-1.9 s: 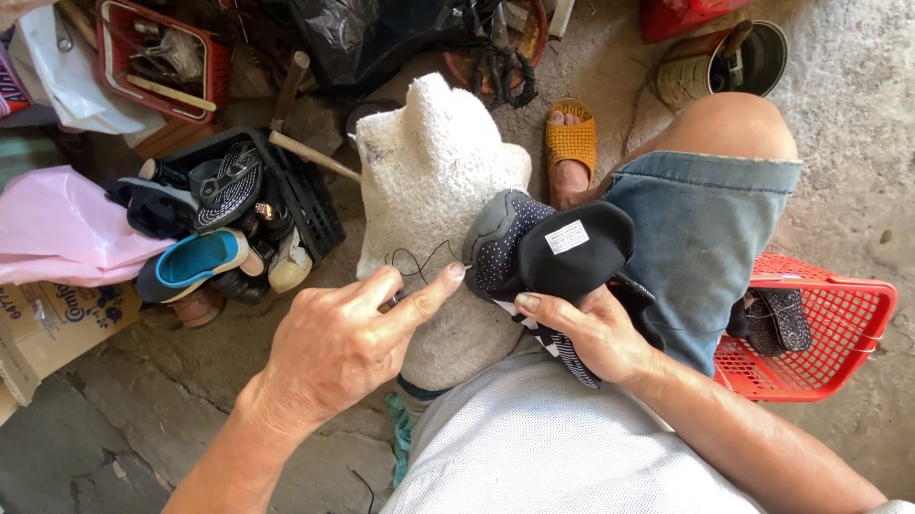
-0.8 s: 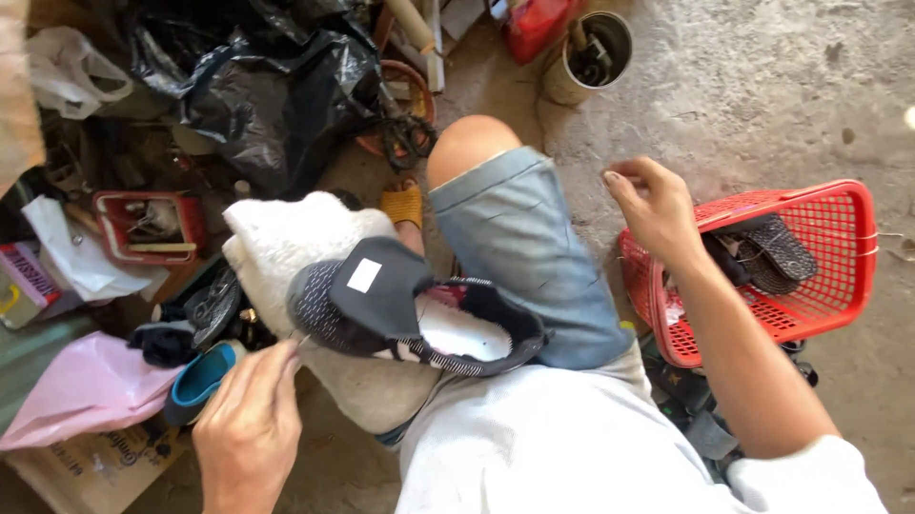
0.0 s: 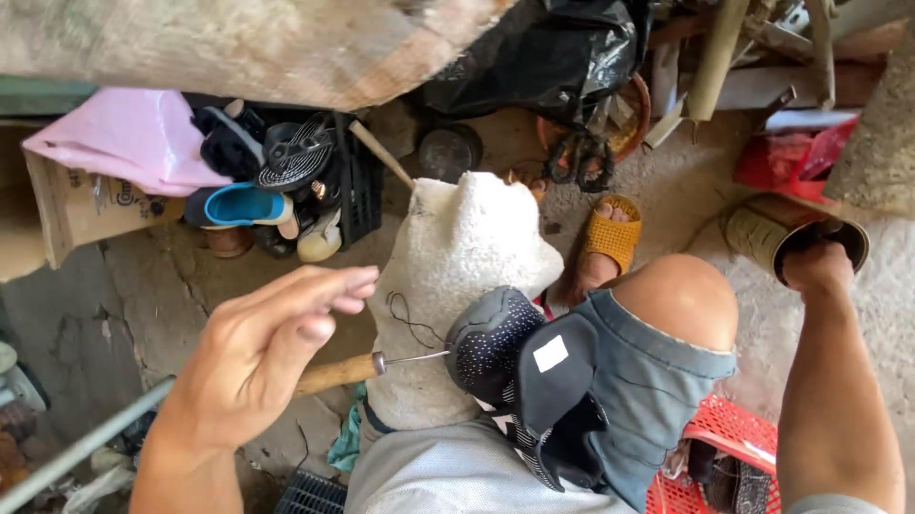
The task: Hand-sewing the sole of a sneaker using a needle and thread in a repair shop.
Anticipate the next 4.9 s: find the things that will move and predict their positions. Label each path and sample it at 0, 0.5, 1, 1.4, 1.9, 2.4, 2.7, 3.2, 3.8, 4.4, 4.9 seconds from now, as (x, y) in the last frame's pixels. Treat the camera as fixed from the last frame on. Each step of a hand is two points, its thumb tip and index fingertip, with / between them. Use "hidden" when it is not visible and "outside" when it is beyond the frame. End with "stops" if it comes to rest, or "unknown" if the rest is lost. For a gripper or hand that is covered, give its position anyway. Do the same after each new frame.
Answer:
black sneaker with white stripes: (532, 383) (532, 383) (532, 383) (532, 383) (532, 383) (532, 383) (532, 383) (505, 390) (507, 428) (516, 428) (513, 385)
wooden-handled sewing awl: (357, 370) (357, 370) (357, 370) (357, 370) (357, 370) (357, 370) (357, 370) (357, 370) (314, 462) (353, 451) (349, 386)
lighter with orange top: hidden hidden hidden hidden hidden (694, 471) (363, 490) (264, 427) outside (404, 391) (349, 348)
left hand: (320, 325)/(361, 274) (311, 312)/(346, 273) (308, 292)/(350, 266) (304, 291)/(346, 267) (306, 290)/(343, 261) outside/(394, 489) outside (253, 455)/(294, 420) outside/(114, 511) (426, 413)/(433, 407) (380, 367)/(371, 367)
right hand: (789, 255)/(808, 259) (788, 250)/(810, 250) (789, 253)/(813, 254) (789, 256)/(821, 248) (806, 257)/(846, 269) (723, 496)/(742, 470) outside/(448, 504) (580, 366)/(552, 330) (567, 424)/(550, 392) (569, 384)/(532, 365) (563, 350)/(538, 333)

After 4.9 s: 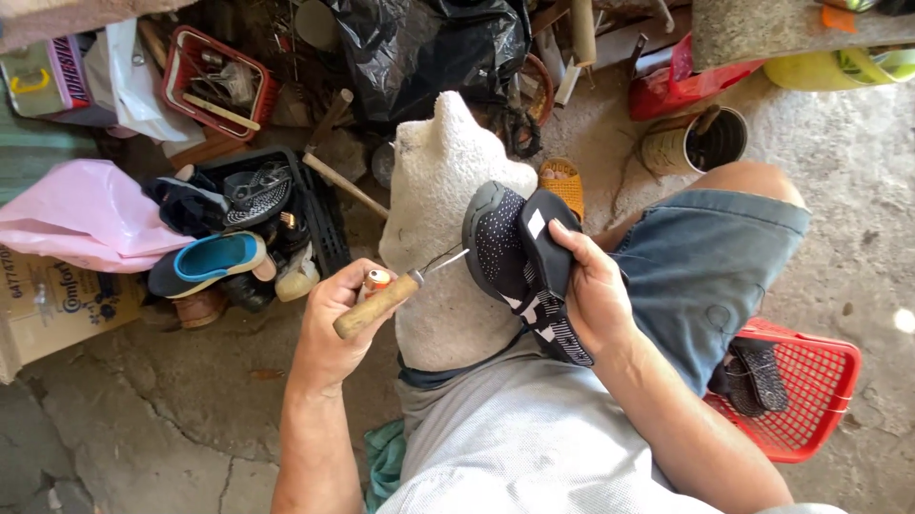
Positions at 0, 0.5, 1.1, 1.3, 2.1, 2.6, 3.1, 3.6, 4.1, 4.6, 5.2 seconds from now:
black sneaker with white stripes: (529, 271) (556, 267) (576, 289) (568, 294) (544, 287) (532, 274) (529, 271) (537, 273) (525, 275) (516, 279) (513, 277)
wooden-handled sewing awl: (389, 297) (399, 284) (417, 282) (410, 301) (386, 315) (386, 301) (383, 314) (384, 318) (367, 314) (364, 318) (407, 282)
lighter with orange top: (375, 283) (392, 277) (415, 270) (405, 272) (390, 247) (408, 262) (410, 265) (407, 262) (356, 222) outside hidden
left hand: (407, 294)/(400, 295) (355, 273)/(391, 293) (403, 250)/(420, 295) (396, 250)/(405, 297) (387, 251)/(401, 262) (401, 246)/(380, 287) (397, 244)/(382, 284) (396, 242)/(384, 283) (367, 238)/(385, 239) outside (407, 300)/(409, 263)
right hand: (558, 228)/(532, 227) (563, 251)/(547, 264) (550, 297)/(548, 237) (540, 327)/(525, 307) (508, 314)/(487, 307) (499, 303)/(479, 294) (510, 293)/(489, 296) (518, 291)/(497, 287) (522, 278)/(512, 248) (544, 247)/(522, 237) (561, 312)/(551, 314)

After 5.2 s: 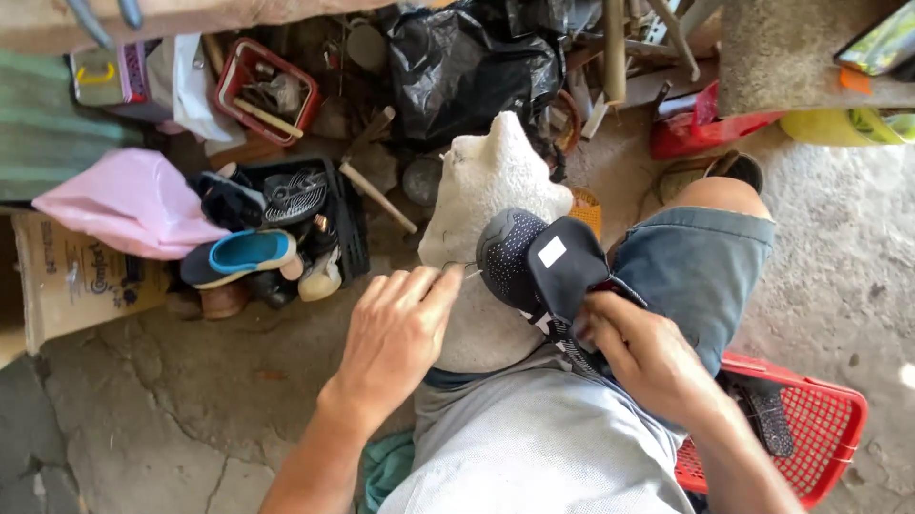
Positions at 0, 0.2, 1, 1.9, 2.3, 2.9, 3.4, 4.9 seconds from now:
black sneaker with white stripes: (555, 283) (551, 286) (555, 288) (555, 288) (555, 288) (555, 288) (573, 294) (587, 279)
wooden-handled sewing awl: (455, 278) (460, 271) (445, 263) (441, 267) (445, 264) (465, 262) (488, 258) (464, 246)
black thread: hidden hidden (668, 350) (423, 276) (452, 279) hidden hidden hidden
left hand: (447, 298)/(453, 264) (441, 292)/(464, 277) (432, 283)/(457, 259) (425, 288)/(453, 263) (431, 288)/(458, 261) (442, 275)/(464, 255) (466, 260)/(491, 259) (514, 241)/(508, 245)
right hand: (592, 324)/(580, 327) (578, 323)/(587, 317) (667, 401)/(675, 386) (890, 432)/(884, 422) (650, 342)/(645, 326) (632, 349)/(620, 358) (566, 318)/(555, 328) (576, 295)/(561, 305)

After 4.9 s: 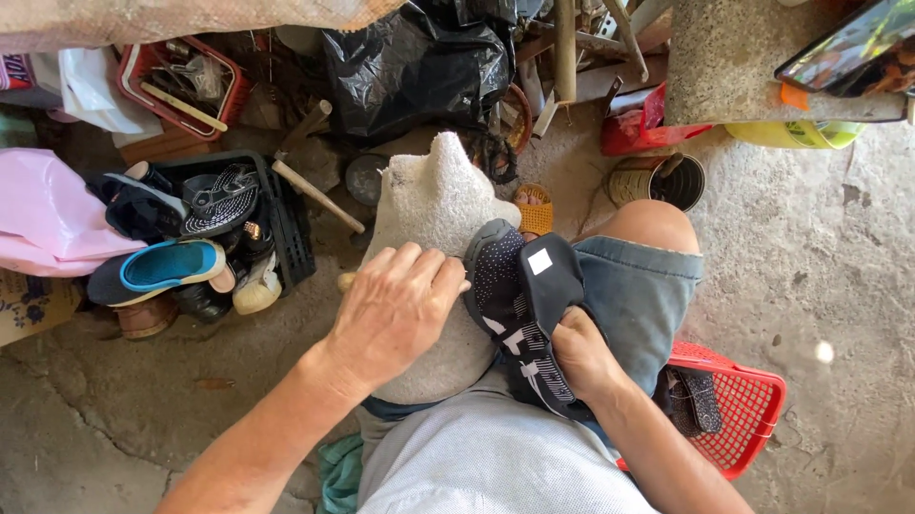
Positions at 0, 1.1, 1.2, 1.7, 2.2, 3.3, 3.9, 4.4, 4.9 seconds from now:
black sneaker with white stripes: (529, 314) (516, 318) (516, 318) (509, 329) (523, 326) (523, 326) (523, 326) (517, 318) (516, 314)
wooden-handled sewing awl: (400, 283) (329, 255) (333, 279) hidden hidden (371, 321) (399, 328) (421, 334) (435, 332)
black thread: hidden (412, 272) (416, 273) (418, 300) (410, 292) hidden (404, 290) hidden hidden
left hand: (453, 278)/(448, 278) (391, 260)/(386, 226) (395, 271)/(395, 256) (411, 321)/(385, 366) (294, 315)/(284, 341) (415, 314)/(416, 314) (327, 287)/(335, 294) (459, 312)/(459, 293) (469, 304)/(464, 290)
right hand: (520, 322)/(506, 331) (643, 318)/(637, 298) (572, 301)/(570, 278) (433, 292)/(443, 237) (581, 359)/(594, 325) (635, 386)/(629, 356) (639, 380)/(663, 422) (565, 357)/(547, 333) (539, 376)/(540, 378)

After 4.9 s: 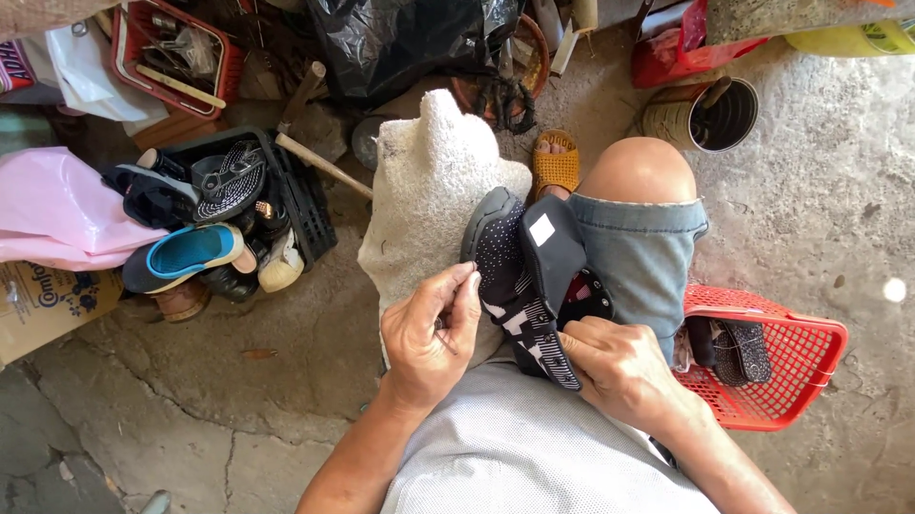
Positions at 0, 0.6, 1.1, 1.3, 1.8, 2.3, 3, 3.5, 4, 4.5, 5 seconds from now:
black sneaker with white stripes: (532, 286) (538, 292) (533, 292) (552, 279) (547, 267) (547, 266) (544, 266) (540, 275) (532, 270) (519, 325) (519, 325)
wooden-handled sewing awl: (440, 314) (439, 308) (386, 300) (417, 309) (413, 268) (417, 265) (416, 265) (422, 244) (414, 237) (416, 270) (417, 302)
black thread: hidden hidden (428, 263) (446, 259) (471, 228) (471, 228) hidden hidden hidden hidden hidden
left hand: (475, 281)/(469, 266) (470, 276)/(466, 264) (395, 305)/(389, 274) (420, 325)/(424, 287) (410, 283)/(456, 242) (409, 279)/(460, 243) (409, 272)/(456, 231) (429, 258)/(482, 231) (421, 258)/(468, 230) (372, 340)/(413, 308) (395, 320)/(413, 290)
right hand: (559, 350)/(561, 351) (580, 361)/(555, 356) (525, 286)/(534, 314) (549, 259)/(533, 277) (545, 268)/(532, 269) (547, 268)/(534, 268) (546, 273)/(532, 275) (548, 280)/(528, 279) (562, 291)/(536, 295) (720, 360)/(724, 349) (631, 457)/(622, 454)

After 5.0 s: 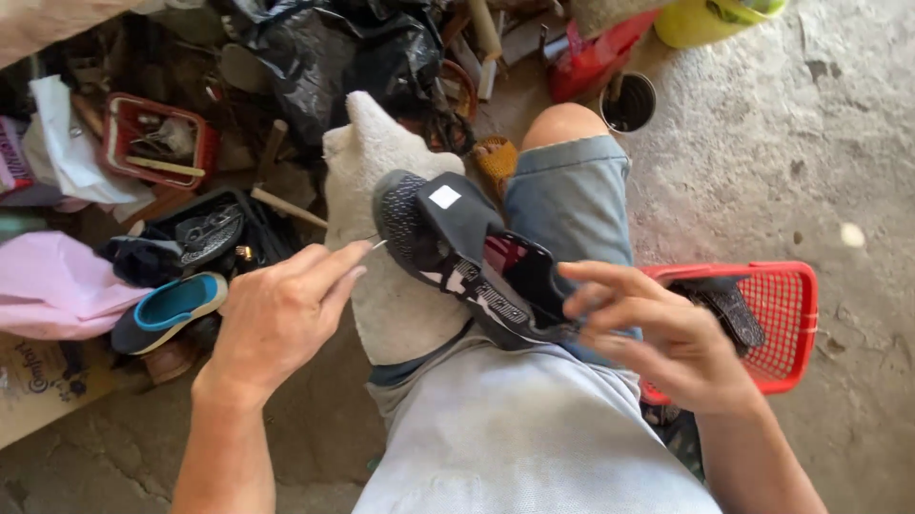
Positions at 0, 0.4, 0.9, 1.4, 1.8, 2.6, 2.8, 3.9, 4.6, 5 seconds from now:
black sneaker with white stripes: (469, 260) (452, 251) (432, 242) (442, 234) (460, 232) (481, 237) (481, 237) (493, 243) (483, 239) (481, 235)
wooden-handled sewing awl: (369, 250) (357, 245) (344, 239) (353, 238) (375, 218) (359, 192) (270, 200) (309, 257) (310, 264) (311, 268)
black thread: hidden hidden hidden hidden hidden hidden (359, 217) (379, 188) (374, 192) (393, 185)
left hand: (351, 269)/(363, 239) (345, 259)/(364, 237) (329, 255)/(358, 241) (347, 254)/(355, 236) (375, 223)/(358, 228) (403, 205)/(399, 140) (330, 192)/(326, 153) (340, 220)/(335, 265) (327, 221)/(342, 219) (356, 244)/(355, 232)
right hand: (580, 336)/(571, 336) (466, 262)/(450, 260) (461, 240)/(453, 252) (446, 258)/(463, 277) (478, 257)/(493, 268) (627, 276)/(612, 249) (539, 213)/(532, 167) (426, 219)/(408, 124) (548, 246)/(565, 260) (551, 236)/(572, 243)

